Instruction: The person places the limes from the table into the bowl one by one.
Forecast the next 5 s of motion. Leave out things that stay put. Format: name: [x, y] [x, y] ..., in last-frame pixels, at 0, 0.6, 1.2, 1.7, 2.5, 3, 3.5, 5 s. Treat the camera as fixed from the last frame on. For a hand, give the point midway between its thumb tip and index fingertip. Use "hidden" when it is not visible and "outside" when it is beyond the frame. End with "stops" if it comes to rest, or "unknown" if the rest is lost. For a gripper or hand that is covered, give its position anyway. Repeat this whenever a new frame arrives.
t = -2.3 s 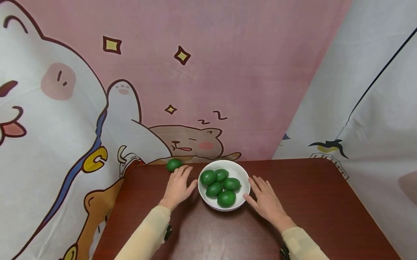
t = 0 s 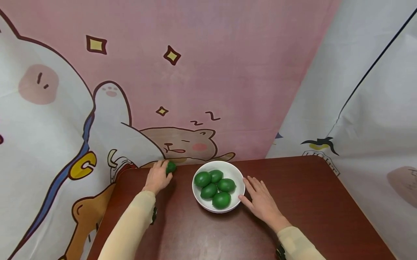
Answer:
green lime: [170, 167] [170, 167] [171, 167] [170, 168] [170, 171] [169, 175] [169, 178] [174, 178]
left hand: [173, 167] [173, 167] [175, 167] [173, 169] [173, 171] [173, 176] [174, 179] [179, 178]

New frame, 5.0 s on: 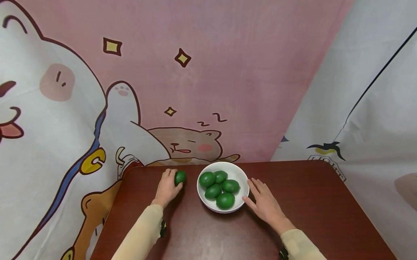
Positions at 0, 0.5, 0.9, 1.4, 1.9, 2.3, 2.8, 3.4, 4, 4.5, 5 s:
green lime: [180, 177] [181, 177] [184, 177] [187, 177] [189, 177] [193, 178] [197, 178] [200, 182] [206, 187] [210, 192] [213, 194]
left hand: [184, 177] [185, 177] [189, 177] [192, 177] [195, 177] [198, 178] [202, 180] [206, 183] [212, 188] [216, 192] [219, 195]

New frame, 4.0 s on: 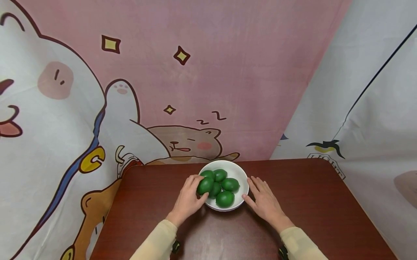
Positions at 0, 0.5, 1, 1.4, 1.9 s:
green lime: [205, 186] [210, 190] [212, 193] stops
left hand: [211, 186] [216, 190] [219, 193] stops

